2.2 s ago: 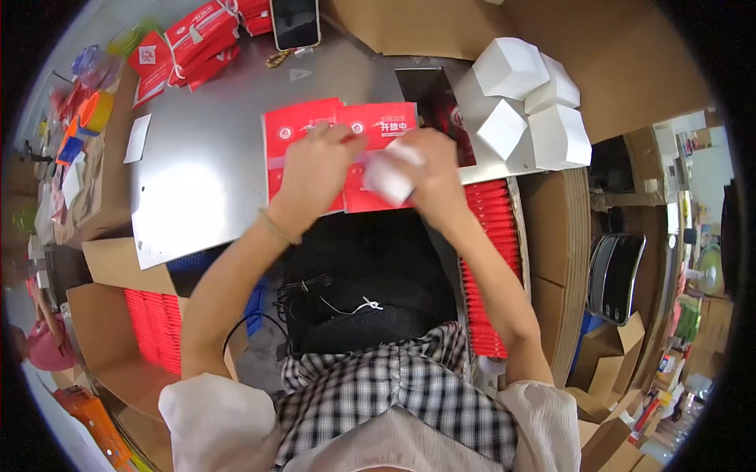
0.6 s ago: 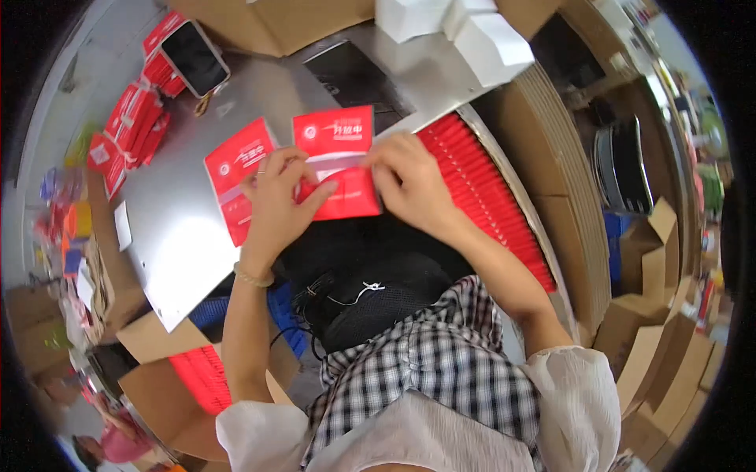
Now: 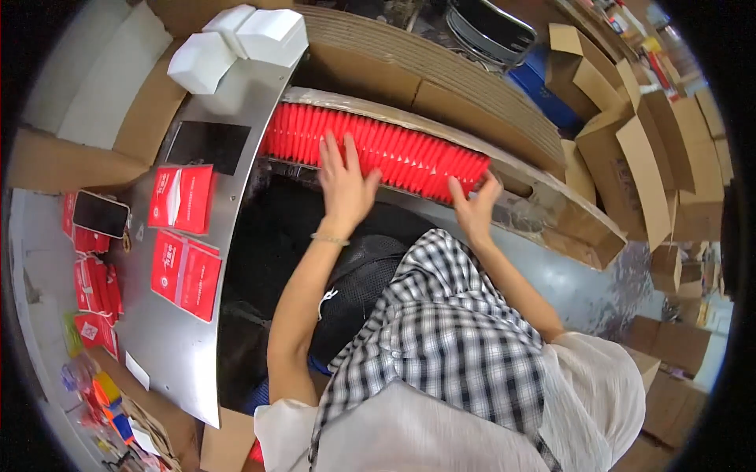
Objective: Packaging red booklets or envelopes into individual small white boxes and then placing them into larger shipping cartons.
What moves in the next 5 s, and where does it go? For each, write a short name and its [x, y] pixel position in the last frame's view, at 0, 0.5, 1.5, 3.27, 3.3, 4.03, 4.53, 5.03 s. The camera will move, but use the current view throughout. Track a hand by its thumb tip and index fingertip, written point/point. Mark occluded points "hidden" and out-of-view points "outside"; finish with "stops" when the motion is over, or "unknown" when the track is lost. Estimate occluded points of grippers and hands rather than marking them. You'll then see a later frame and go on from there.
long row of filled red packets: [378, 151] [395, 150] [387, 148] [213, 460] [226, 469] [285, 447] stops
roll of clear tape: hidden hidden [510, 202] hidden hidden hidden [524, 202] [385, 150]
left hand: [373, 167]/[351, 131] [414, 206]/[430, 189] [407, 192]/[383, 145] [239, 471]/outside outside [323, 431]/[337, 448] [268, 388]/[260, 389] [330, 175]/[298, 159]
right hand: [457, 181]/[490, 171] [454, 183]/[492, 166] [445, 178]/[495, 167] [212, 441]/[141, 423] [229, 453]/[163, 440] [291, 365]/[273, 362] [505, 207]/[509, 203] [371, 186]/[361, 153]

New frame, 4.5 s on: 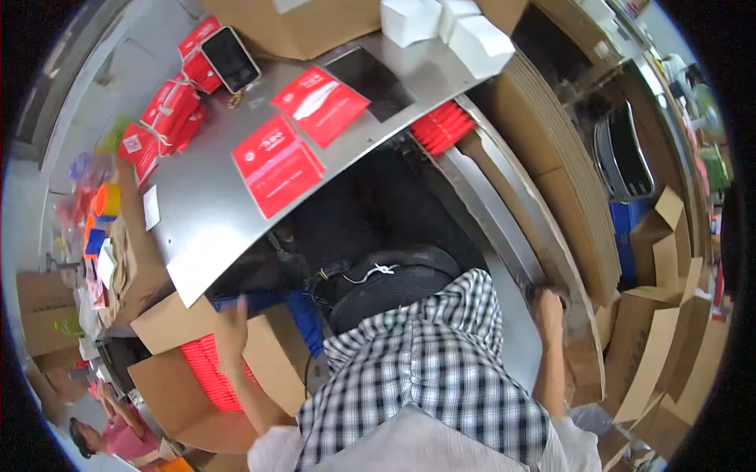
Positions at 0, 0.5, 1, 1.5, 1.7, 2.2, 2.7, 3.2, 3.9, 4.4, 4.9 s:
roll of clear tape: [548, 295] [477, 186] [472, 185] [466, 184] stops
red printed pouch: [320, 106] [320, 106] [320, 106] [315, 80] [347, 75] [347, 75] hidden hidden hidden hidden hidden
small stack of flat red pouches: [278, 164] [278, 164] [278, 164] [278, 164] [278, 164] [312, 129] [314, 132] [314, 134] [316, 123] [319, 124] [309, 123]
folded white tissue: hidden hidden hidden hidden hidden [391, 31] [400, 25] [331, 130] hidden hidden hidden
folded white tissue: hidden hidden hidden hidden hidden hidden hidden hidden [386, 32] [309, 92] hidden
left hand: [250, 312]/[240, 309] [428, 176]/[412, 147] [444, 163]/[427, 132] [375, 102]/[358, 95] [334, 151]/[320, 125] [315, 139]/[301, 123] [309, 146]/[297, 126] [297, 143]/[296, 137] [332, 153]/[309, 126] [335, 161]/[310, 133] [364, 115]/[340, 87]
right hand: [531, 289]/[536, 288] [447, 205]/[456, 175] [425, 108]/[428, 92] [392, 47]/[392, 13] [404, 37]/[403, 21] [391, 33]/[395, 22] [403, 29]/[400, 26] [347, 127]/[323, 128] [391, 35]/[393, 26] [336, 91]/[332, 82] [393, 29]/[395, 26]

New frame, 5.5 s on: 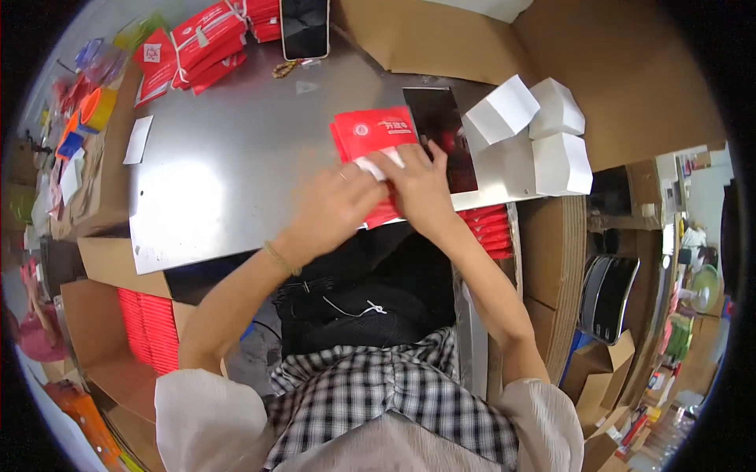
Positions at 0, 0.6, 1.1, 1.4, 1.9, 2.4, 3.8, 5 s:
small stack of flat red pouches: [376, 159] [385, 162] [361, 169] [381, 178] [381, 167] [391, 161] hidden hidden
bundle of flat red pouches: hidden hidden hidden hidden hidden hidden outside [283, 236]
folded white tissue: hidden hidden [487, 99] [499, 106] [377, 175] [408, 153] hidden hidden
left hand: [369, 198]/[379, 183] [378, 206]/[367, 160] [428, 170]/[424, 146] [379, 183]/[377, 156] [370, 208]/[376, 193] [387, 197]/[384, 157] [335, 123]/[337, 98] [237, 235]/[204, 190]
right hand: [394, 186]/[371, 169] [468, 100]/[479, 87] [495, 100]/[500, 90] [507, 109]/[509, 87] [400, 193]/[379, 178] [506, 109]/[510, 102] [469, 251]/[466, 230] [325, 261]/[315, 212]

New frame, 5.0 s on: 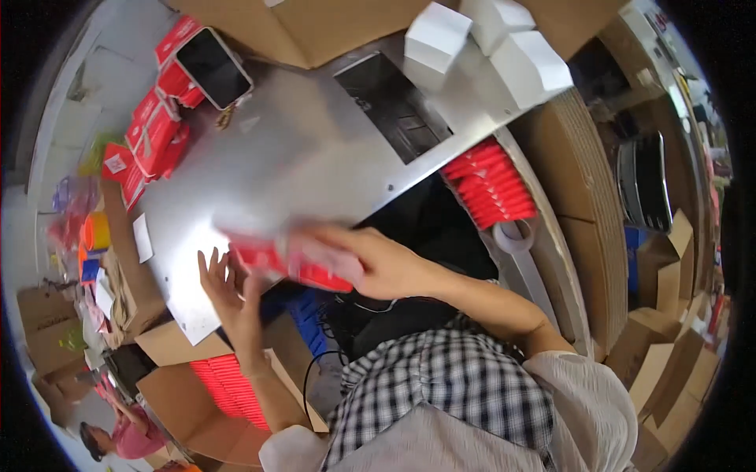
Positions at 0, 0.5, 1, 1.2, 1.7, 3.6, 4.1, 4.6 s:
bundle of flat red pouches: [295, 262] [399, 338] [344, 251] [365, 177] [340, 171] [307, 174] [300, 166] [309, 166]
pale tie band: hidden hidden [265, 412] [287, 471] hidden hidden hidden hidden
folded white tissue: hidden hidden hidden hidden hidden [360, 153] [342, 137] hidden
left hand: [256, 278]/[213, 254] [332, 356]/[341, 345] [263, 416]/[267, 411] outside outside [324, 164]/[323, 149] [354, 181]/[340, 156] [356, 179]/[329, 150]
right hand: [337, 269]/[307, 230] [447, 300]/[419, 292] [339, 268]/[343, 265] [365, 189]/[355, 188] [325, 207]/[313, 189] [376, 146]/[345, 136] [437, 48]/[432, 34] [445, 36]/[441, 29]

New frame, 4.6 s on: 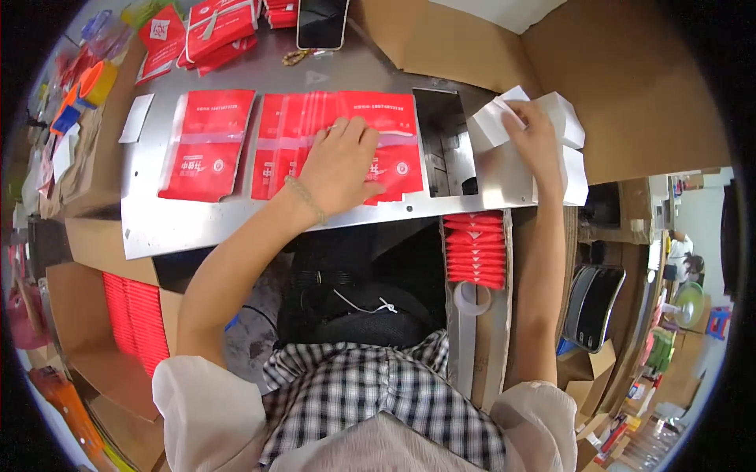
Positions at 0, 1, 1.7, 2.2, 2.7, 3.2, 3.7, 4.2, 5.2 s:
bundle of flat red pouches: [331, 146] [341, 155] [356, 152] [362, 157] [354, 158] [337, 159] [331, 154] [355, 160] [295, 170]
folded white tissue: hidden hidden [502, 118] [392, 160] hidden hidden hidden hidden hidden
folded white tissue: hidden hidden hidden hidden [496, 126] [381, 184] hidden hidden hidden
left hand: [373, 182]/[366, 144] [344, 157]/[352, 135] [387, 192]/[391, 162] [374, 202]/[375, 156] [383, 177]/[380, 140] [368, 178]/[375, 163] [385, 190]/[380, 156] [382, 184]/[379, 149] [364, 188]/[377, 172]
right hand: [509, 113]/[508, 105] [485, 118]/[490, 99] [499, 124]/[501, 118] [409, 165]/[408, 163] [500, 134]/[501, 119] [401, 189]/[380, 164] [500, 126]/[501, 116] [447, 143]/[449, 133] [392, 168]/[373, 146]

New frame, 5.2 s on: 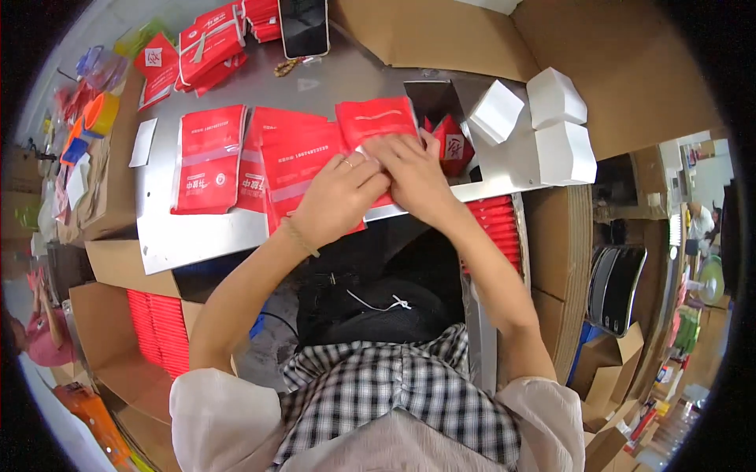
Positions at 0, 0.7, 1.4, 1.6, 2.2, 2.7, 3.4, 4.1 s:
folded white tissue: hidden hidden [507, 83] [375, 113] hidden hidden hidden hidden
folded white tissue: hidden hidden hidden hidden hidden [504, 111] [381, 188] [380, 146]
red printed pouch: hidden hidden hidden hidden [371, 133] [371, 133] [388, 138] [396, 132]
left hand: [371, 186]/[382, 169] [477, 260]/[485, 218] [383, 186]/[373, 155] [379, 196]/[369, 149] [441, 148]/[434, 127] [356, 152]/[354, 119] [367, 147]/[371, 138] [392, 186]/[393, 177]
right hand: [397, 164]/[376, 143] [438, 139]/[450, 140] [507, 92]/[517, 71] [408, 124]/[410, 110] [474, 228]/[485, 214] [499, 123]/[498, 117] [417, 178]/[389, 158] [406, 159]/[387, 135]

